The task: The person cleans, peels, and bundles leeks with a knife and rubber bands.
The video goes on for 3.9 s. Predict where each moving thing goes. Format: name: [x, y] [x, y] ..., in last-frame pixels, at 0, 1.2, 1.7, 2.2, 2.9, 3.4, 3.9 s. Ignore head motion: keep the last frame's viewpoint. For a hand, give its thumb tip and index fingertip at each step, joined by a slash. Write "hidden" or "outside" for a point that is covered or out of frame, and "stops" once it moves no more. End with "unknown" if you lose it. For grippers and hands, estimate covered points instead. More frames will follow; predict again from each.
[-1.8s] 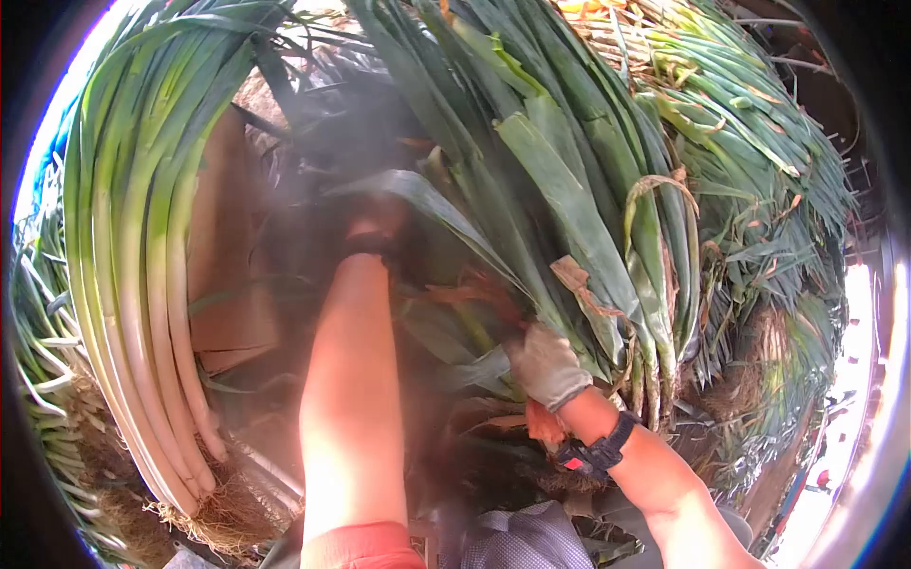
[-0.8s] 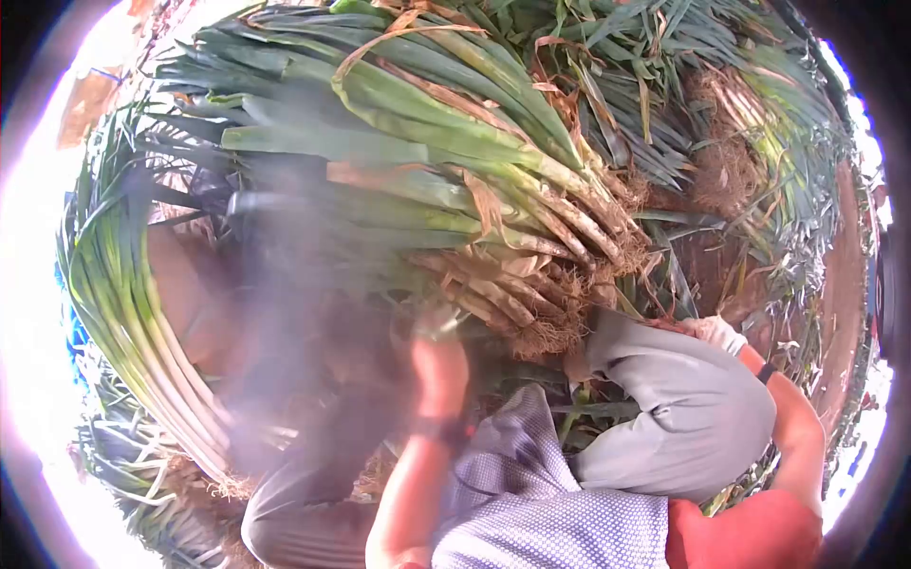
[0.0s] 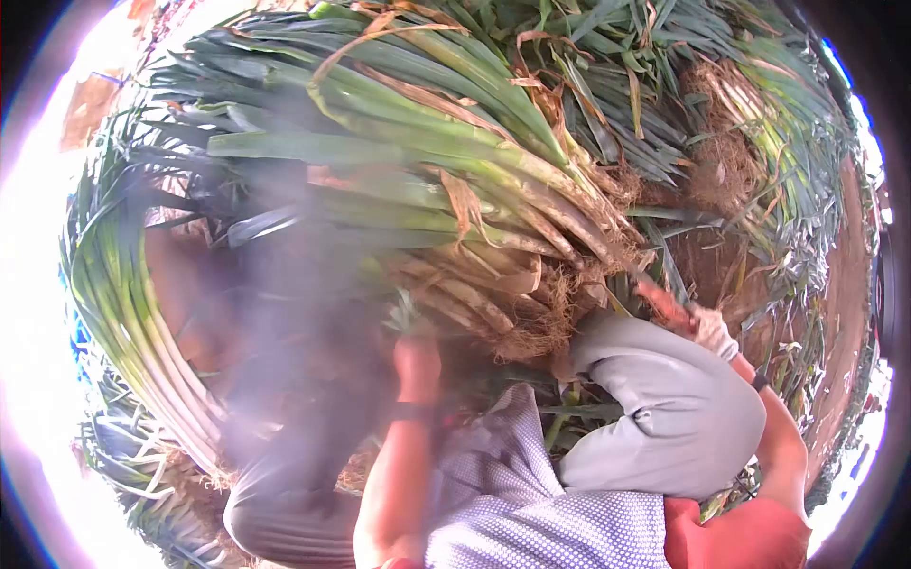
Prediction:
twisted green leaf tie: [406, 313] hidden hidden [119, 295] [138, 377] [161, 501] [188, 542]
left hand: [425, 322]/[425, 318] outside [184, 552]/[171, 531] [179, 421]/[188, 373] [131, 382]/[132, 368] [156, 506]/[150, 491] [196, 562]/[186, 539]

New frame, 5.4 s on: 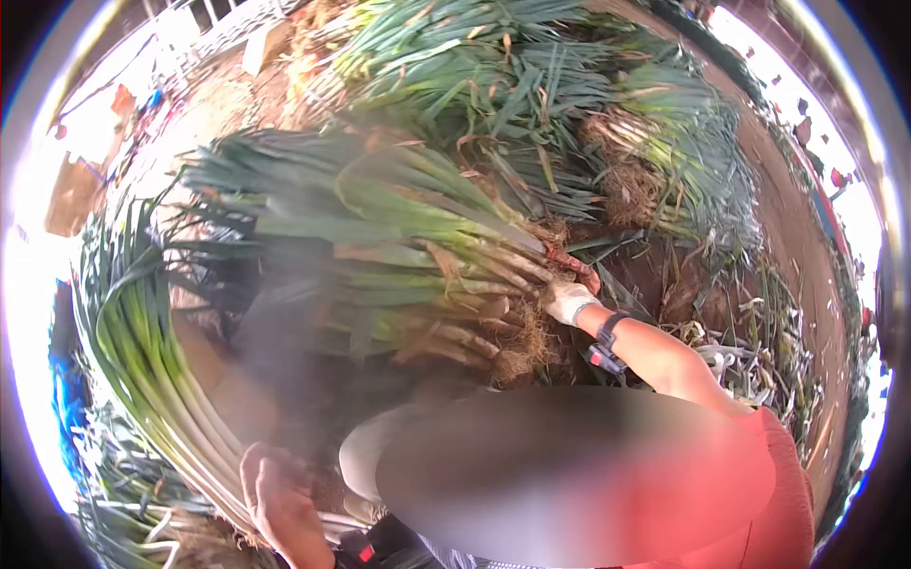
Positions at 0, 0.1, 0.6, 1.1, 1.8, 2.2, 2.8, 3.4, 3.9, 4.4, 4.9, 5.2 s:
knife with orange-red handle: [548, 253] [547, 249] [522, 252] [492, 255] hidden hidden hidden hidden hidden hidden hidden hidden
thick leek with roots: hidden hidden hidden hidden [426, 223] [442, 227] [434, 241] [397, 293] [382, 304] [407, 317] [397, 325] [388, 327]
left hand: [258, 464]/[257, 443] [277, 419]/[279, 400] [449, 282]/[451, 277] [446, 288]/[451, 288] [377, 303]/[385, 304] [409, 277]/[415, 278] [405, 265]/[401, 259] [391, 285]/[386, 282] [344, 305]/[341, 300] [399, 326]/[395, 298] [392, 310]/[389, 292] [378, 320]/[373, 299]
right hand: [544, 300]/[551, 286] [531, 281]/[536, 263] [532, 254]/[536, 244] [507, 272]/[505, 266] [448, 251]/[458, 234] [469, 239]/[482, 215] [514, 298]/[516, 285] [473, 320]/[478, 298] [661, 306]/[677, 299] [508, 311]/[489, 307] [438, 352]/[430, 356] [430, 354]/[431, 343]

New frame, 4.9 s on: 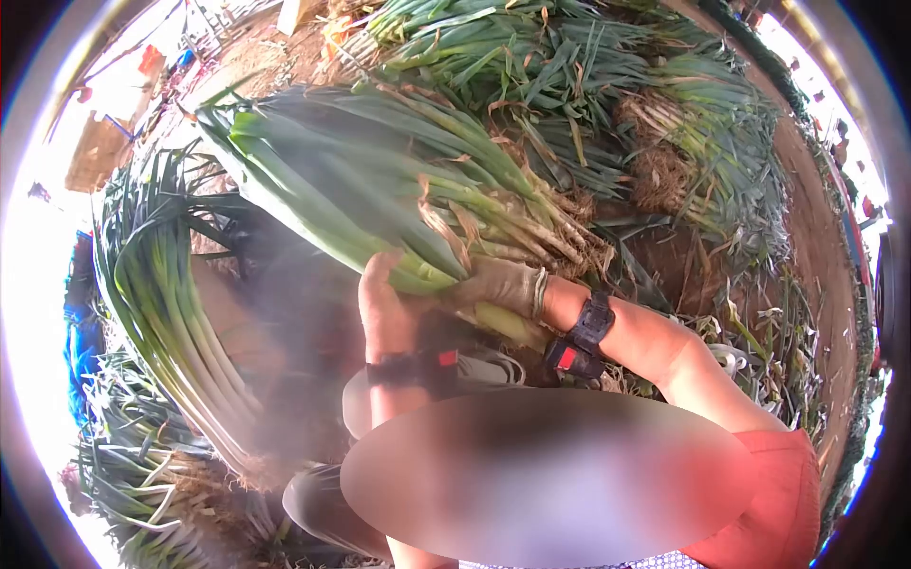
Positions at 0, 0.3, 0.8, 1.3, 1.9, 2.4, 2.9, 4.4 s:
thick leek with roots: [406, 270] [397, 273] [387, 291] [377, 265] [379, 274] [396, 267] [385, 297] [382, 256]
left hand: [400, 253]/[400, 238] [387, 264]/[385, 244] [345, 269]/[342, 271] [341, 241]/[350, 242] [347, 251]/[349, 257] [328, 253]/[330, 257] [315, 271]/[321, 275] [309, 264]/[339, 225]
right hand: [443, 301]/[435, 305] [435, 302]/[438, 294] [601, 331]/[592, 307] [666, 313]/[671, 292] [465, 292]/[461, 275] [561, 356]/[567, 350] [678, 361]/[684, 348] [516, 319]/[515, 282]

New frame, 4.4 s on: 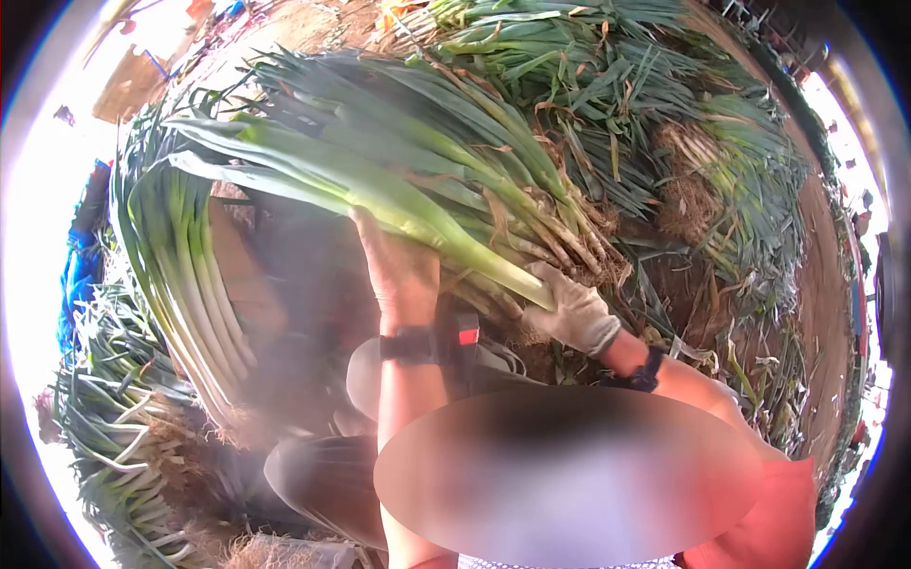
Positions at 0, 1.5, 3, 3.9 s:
thick leek with roots: [420, 220] [412, 234] hidden outside
left hand: [350, 210]/[384, 181] [380, 204]/[385, 202] unknown
right hand: [539, 311]/[543, 274] [505, 331]/[507, 296] outside outside

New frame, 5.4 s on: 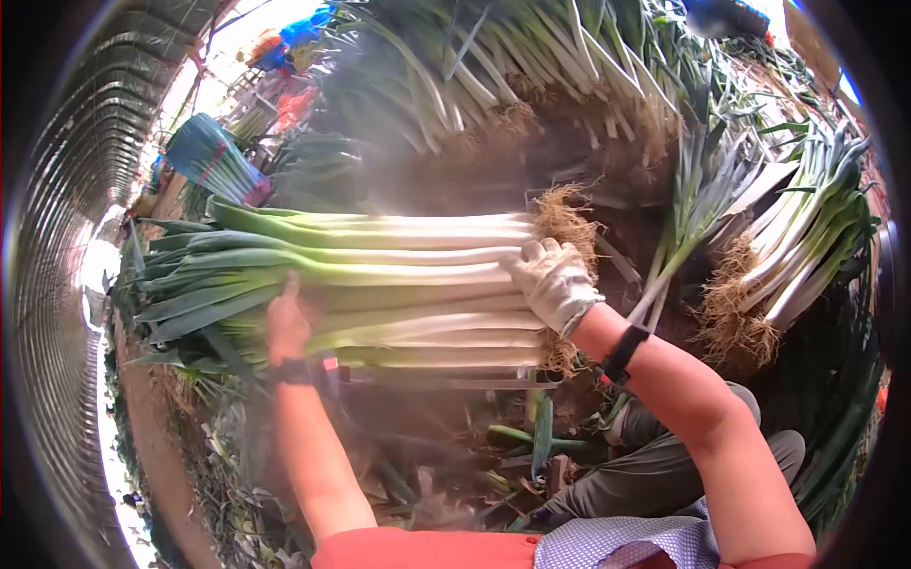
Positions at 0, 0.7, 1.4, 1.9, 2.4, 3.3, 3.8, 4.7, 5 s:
thick leek with roots: [335, 273] [352, 270] [375, 272] hidden hidden hidden hidden hidden hidden
long leek with pointed leaves: hidden hidden hidden hidden hidden [803, 541] [813, 500] [822, 483] [820, 481]
left hand: [289, 271]/[303, 276] [331, 280]/[312, 256] [361, 282]/[323, 243] unknown
right hand: [524, 270]/[510, 258] [523, 271]/[511, 256] [698, 308]/[692, 284] unknown

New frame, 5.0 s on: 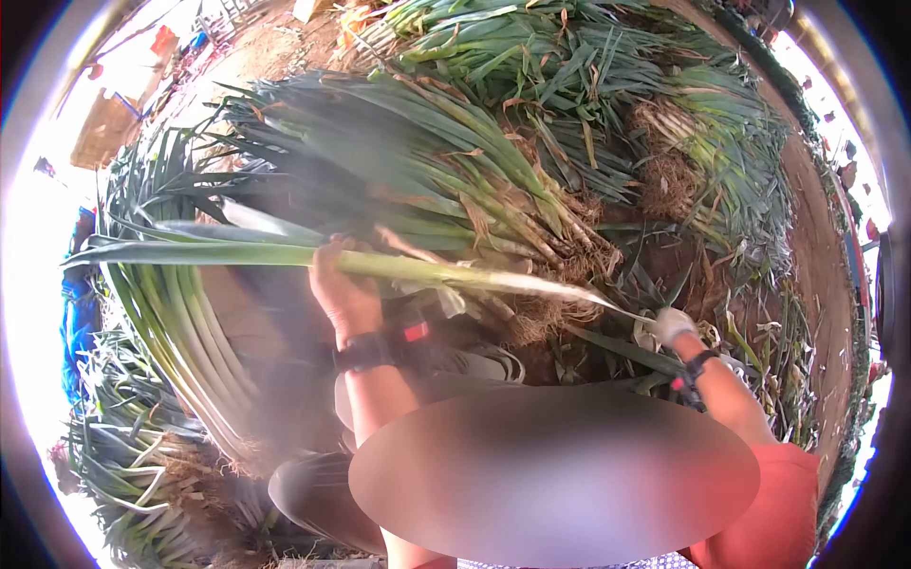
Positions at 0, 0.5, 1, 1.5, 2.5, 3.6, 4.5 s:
long leek with pointed leaves: [349, 262] [388, 254] [386, 258] [369, 287] [390, 288] [375, 271] [397, 270]
left hand: [336, 244]/[334, 238] [347, 224]/[363, 211] [325, 229]/[355, 200] [259, 273]/[308, 256] [261, 282]/[326, 260] [288, 254]/[329, 236] [316, 239]/[332, 240]
right hand: [647, 323]/[654, 319] [482, 289]/[490, 264] [481, 266]/[474, 269] [655, 291]/[660, 290] [634, 291]/[642, 295] [543, 318]/[544, 296] [520, 268]/[527, 262]

